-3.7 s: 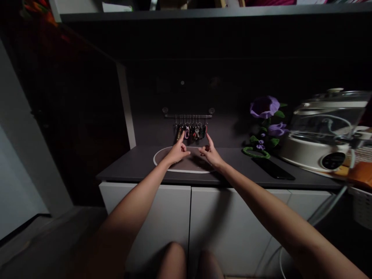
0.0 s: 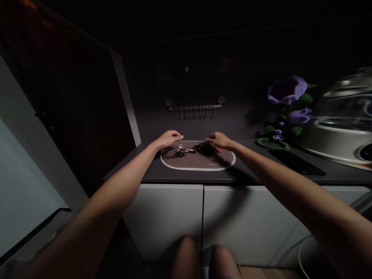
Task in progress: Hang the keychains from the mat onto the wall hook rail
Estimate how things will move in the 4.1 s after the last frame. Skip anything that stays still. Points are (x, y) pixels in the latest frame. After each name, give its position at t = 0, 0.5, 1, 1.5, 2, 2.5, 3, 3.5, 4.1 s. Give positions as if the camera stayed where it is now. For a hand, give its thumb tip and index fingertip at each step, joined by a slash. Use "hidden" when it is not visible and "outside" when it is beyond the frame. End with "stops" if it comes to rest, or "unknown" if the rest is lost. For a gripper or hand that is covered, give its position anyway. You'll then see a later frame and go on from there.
keychain with pink loop strap: (189, 150) (189, 150) (189, 150) (189, 150) (189, 150) (183, 148) (183, 147) (181, 143) (183, 142)
left hand: (184, 137)/(182, 139) (173, 137)/(174, 154) (172, 138)/(174, 155) (178, 132)/(178, 134) (177, 142)/(178, 143) (180, 145)/(179, 147) (178, 138)/(179, 140) (177, 134)/(178, 135) (177, 134)/(178, 135)
right hand: (204, 140)/(206, 143) (207, 136)/(206, 154) (206, 137)/(205, 154) (189, 135)/(188, 134) (187, 140)/(185, 140) (187, 142)/(185, 144) (185, 143)/(184, 143) (183, 139)/(181, 137) (183, 135)/(184, 136)

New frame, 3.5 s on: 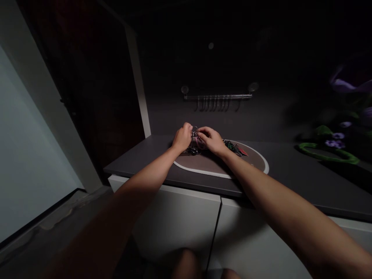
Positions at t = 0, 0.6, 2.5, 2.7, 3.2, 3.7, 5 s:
keychain with pink loop strap: (195, 138) (198, 138) (196, 121) (199, 117) stops
left hand: (191, 128)/(192, 129) (192, 128)/(192, 129) (184, 126)/(185, 128) (185, 126)/(186, 128) (193, 135)/(193, 136) (195, 146)/(198, 146) (193, 142)/(194, 142)
right hand: (198, 134)/(196, 131) (200, 129)/(201, 131) (199, 114)/(198, 113) (199, 117)/(197, 114) (203, 126)/(202, 121) (205, 142)/(201, 140) (204, 141)/(200, 139)

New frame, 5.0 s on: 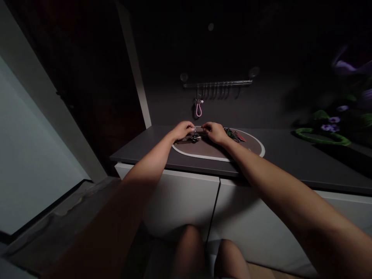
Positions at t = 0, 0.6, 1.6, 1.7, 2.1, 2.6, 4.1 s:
small ring of metal keys: (195, 133) (197, 128) (200, 130) (200, 129) (200, 126) (204, 103) (205, 105)
left hand: (194, 130)/(195, 130) (197, 124)/(196, 124) (199, 125)/(199, 124) (200, 124)/(199, 124) (200, 120)/(199, 120) (197, 117)/(197, 119) (193, 116)/(192, 118)
right hand: (204, 129)/(201, 128) (198, 130)/(197, 129) (200, 123)/(202, 127) (200, 123)/(202, 126) (200, 120)/(202, 122) (205, 95)/(207, 98) (205, 101)/(206, 101)

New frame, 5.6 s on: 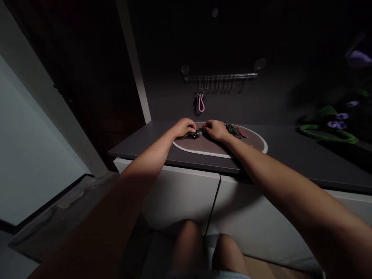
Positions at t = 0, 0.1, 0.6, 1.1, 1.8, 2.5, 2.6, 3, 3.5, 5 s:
keychain with black fob: (196, 134) (196, 134) (197, 128) (198, 121) (203, 122) (210, 99) (210, 97) stops
left hand: (194, 131)/(196, 131) (195, 130)/(196, 131) (196, 122)/(196, 123) (197, 114)/(196, 116) (201, 115)/(198, 118) (199, 120)/(197, 124) (199, 120)/(197, 124) (198, 120)/(196, 124) (197, 119)/(196, 123) (199, 127)/(202, 126)
right hand: (205, 128)/(202, 127) (205, 127)/(202, 127) (204, 126)/(201, 125) (200, 120)/(198, 119) (205, 116)/(206, 118) (212, 93)/(214, 96) (213, 90)/(213, 93) (213, 86)/(212, 87) (213, 88)/(212, 91) unknown

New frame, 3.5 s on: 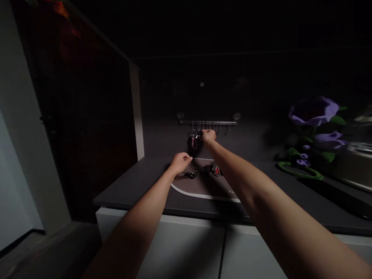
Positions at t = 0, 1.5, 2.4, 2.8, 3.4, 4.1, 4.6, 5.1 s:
keyring with silver keys: (198, 171) (198, 171) (196, 170) (198, 162) (196, 160) (203, 161) stops
left hand: (192, 158)/(191, 162) (194, 165)/(196, 164) (193, 163)/(194, 165) (192, 156)/(193, 160) (190, 149)/(190, 155) (192, 152)/(193, 154) (196, 154)/(197, 156) (196, 153)/(197, 155)

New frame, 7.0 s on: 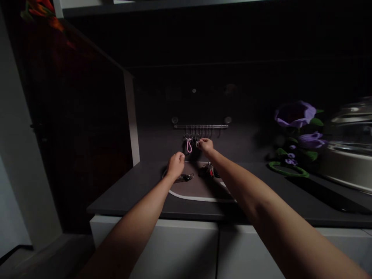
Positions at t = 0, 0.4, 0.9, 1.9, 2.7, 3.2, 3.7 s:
black-headed key on ring: (187, 177) (187, 177) (187, 177) (185, 175) (188, 171) (191, 170) (198, 165)
left hand: (183, 156)/(185, 158) (189, 161)/(191, 162) (189, 170)/(188, 172) (187, 168)/(186, 169) (191, 162)/(188, 164) stops
right hand: (198, 140)/(199, 139) (200, 149)/(200, 146) (199, 168)/(195, 167) (198, 170)/(193, 169) (191, 167)/(189, 166) (194, 164)/(192, 166) (199, 160)/(198, 162)

